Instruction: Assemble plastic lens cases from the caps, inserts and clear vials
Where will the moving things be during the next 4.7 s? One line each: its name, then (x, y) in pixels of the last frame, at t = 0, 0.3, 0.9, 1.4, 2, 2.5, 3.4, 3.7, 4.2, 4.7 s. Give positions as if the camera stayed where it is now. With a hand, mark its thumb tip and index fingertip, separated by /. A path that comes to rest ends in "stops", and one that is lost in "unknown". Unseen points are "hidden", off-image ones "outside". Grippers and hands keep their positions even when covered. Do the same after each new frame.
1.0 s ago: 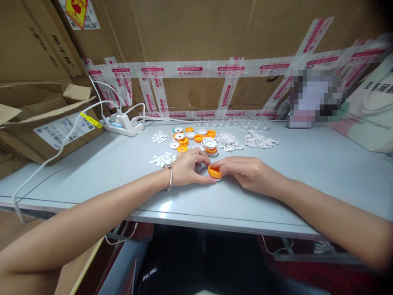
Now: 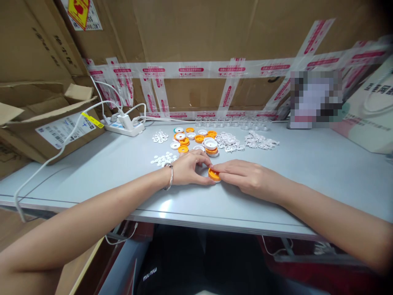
orange lens case cap: (214, 175) (215, 175) (214, 173) (214, 173) (214, 172) (215, 172) (214, 165) (215, 154) (219, 156) (218, 159)
left hand: (214, 184)/(214, 171) (214, 184)/(216, 171) (214, 184)/(216, 171) (211, 185)/(212, 171) (212, 183)/(213, 170) (211, 182)/(211, 171) (216, 175)/(215, 166) (217, 164)/(218, 153) (219, 162)/(228, 145) (220, 167)/(223, 154)
right hand: (228, 177)/(214, 181) (228, 177)/(214, 181) (226, 178)/(216, 178) (217, 185)/(216, 170) (217, 179)/(212, 171) (216, 180)/(213, 171) (218, 178)/(213, 163) (224, 156)/(214, 154) stops

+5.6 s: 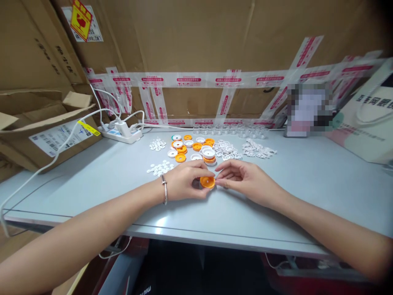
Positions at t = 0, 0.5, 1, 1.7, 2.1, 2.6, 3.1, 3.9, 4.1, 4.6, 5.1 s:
white plastic insert with stem: hidden hidden hidden hidden (249, 147) (232, 153) (219, 165) (200, 133) (202, 139) (210, 146) (217, 158)
white lattice basket piece: hidden hidden hidden hidden hidden hidden hidden (241, 151) (244, 147) (220, 147) (218, 158)
left hand: (210, 189)/(217, 180) (210, 187)/(217, 176) (211, 190)/(214, 179) (216, 187)/(220, 165) (215, 183)/(220, 165) (219, 162)/(223, 148) (219, 163)/(221, 159) (200, 129)/(201, 130) (203, 135)/(204, 135) (211, 150)/(212, 145) (214, 166)/(222, 155)
right hand: (216, 182)/(216, 174) (256, 147)/(253, 146) (253, 152)/(250, 153) (253, 150)/(251, 149) (250, 147)/(249, 148) (234, 155)/(239, 152) (220, 178)/(223, 174) (243, 151)/(244, 156) (246, 143)/(247, 149) (227, 145)/(228, 150) (224, 152)/(219, 149)

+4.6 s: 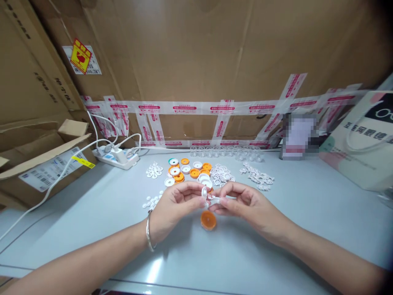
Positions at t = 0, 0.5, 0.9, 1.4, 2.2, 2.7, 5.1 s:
white plastic insert with stem: (204, 194) (212, 210) (215, 208) (214, 202) (213, 176) (215, 191) hidden
white lattice basket piece: (214, 200) (213, 210) (215, 209) (215, 202) (214, 174) (216, 190) hidden
left hand: (206, 201)/(207, 192) (209, 219)/(217, 207) (211, 215)/(220, 205) (214, 210)/(215, 198) (213, 184)/(213, 174) (212, 196)/(220, 187) unknown
right hand: (221, 200)/(223, 202) (218, 205)/(214, 197) (218, 205)/(215, 196) (219, 205)/(222, 195) (217, 180)/(215, 175) (218, 191)/(215, 187) unknown

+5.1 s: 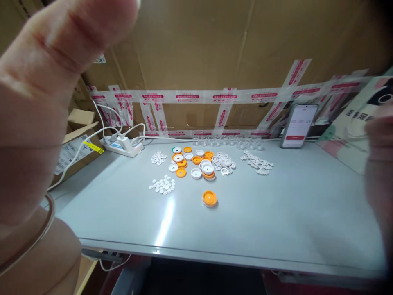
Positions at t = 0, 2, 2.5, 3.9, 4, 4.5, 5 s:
orange lens case cap: (210, 198) (210, 198) (210, 198) (210, 198) (210, 198) (209, 196) (209, 175)

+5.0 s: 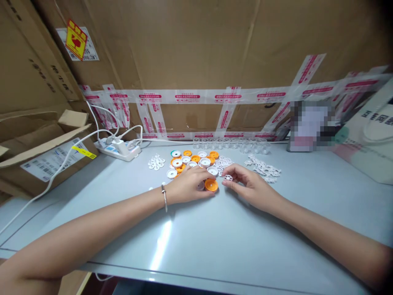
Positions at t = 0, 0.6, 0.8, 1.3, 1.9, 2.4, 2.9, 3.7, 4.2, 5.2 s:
white round cap: (201, 185) (196, 178) stops
white plastic insert with stem: (228, 178) (224, 179) (224, 180) (219, 188) (208, 178) (206, 176) (209, 176) (211, 179) (209, 177) (212, 178)
white lattice basket piece: hidden hidden hidden hidden (229, 178) (229, 178) (229, 178) (228, 179) (220, 180) (224, 178)
left hand: (217, 194)/(217, 182) (202, 184)/(205, 174) (208, 186)/(211, 175) (217, 191)/(217, 202) (209, 182)/(214, 191) (208, 179)/(210, 190) (210, 181)/(213, 189) (212, 184)/(213, 192) (213, 182)/(213, 184) (215, 183)/(217, 192)
right hand: (224, 181)/(223, 178) (224, 181)/(219, 175) (224, 182)/(217, 176) (218, 194)/(211, 184) (240, 158)/(237, 155) (229, 171)/(228, 173) (232, 175)/(232, 176) (229, 182)/(228, 181) (221, 181)/(223, 181) (222, 178)/(225, 176)

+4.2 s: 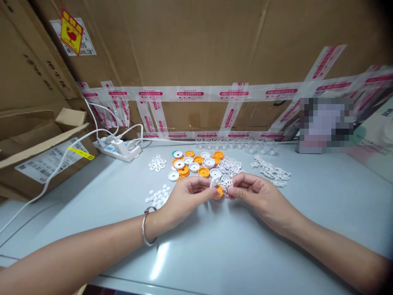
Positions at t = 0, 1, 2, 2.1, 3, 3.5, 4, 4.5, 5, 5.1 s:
white plastic insert with stem: (214, 183) (218, 184) (224, 190) (224, 187) (220, 185) (220, 189) (221, 194) (228, 178) (223, 180) (220, 183)
white lattice basket piece: (227, 186) (231, 184) (226, 189) (226, 187) (221, 186) (221, 190) (222, 195) (231, 178) (224, 180) (222, 182)
left hand: (219, 189)/(219, 190) (221, 190)/(223, 199) (225, 195)/(226, 205) (224, 194)/(225, 198) (218, 192)/(229, 180) (216, 194)/(227, 179) (220, 198)/(224, 194) (225, 200)/(223, 176) (223, 204)/(216, 185) (223, 202)/(215, 186)
right hand: (228, 188)/(230, 188) (229, 185)/(232, 181) (227, 189)/(227, 183) (227, 187)/(228, 182) (226, 184)/(221, 181) (225, 188)/(216, 184) (225, 193)/(218, 196) (227, 180)/(220, 178) (223, 183)/(217, 177) (222, 183)/(214, 179)

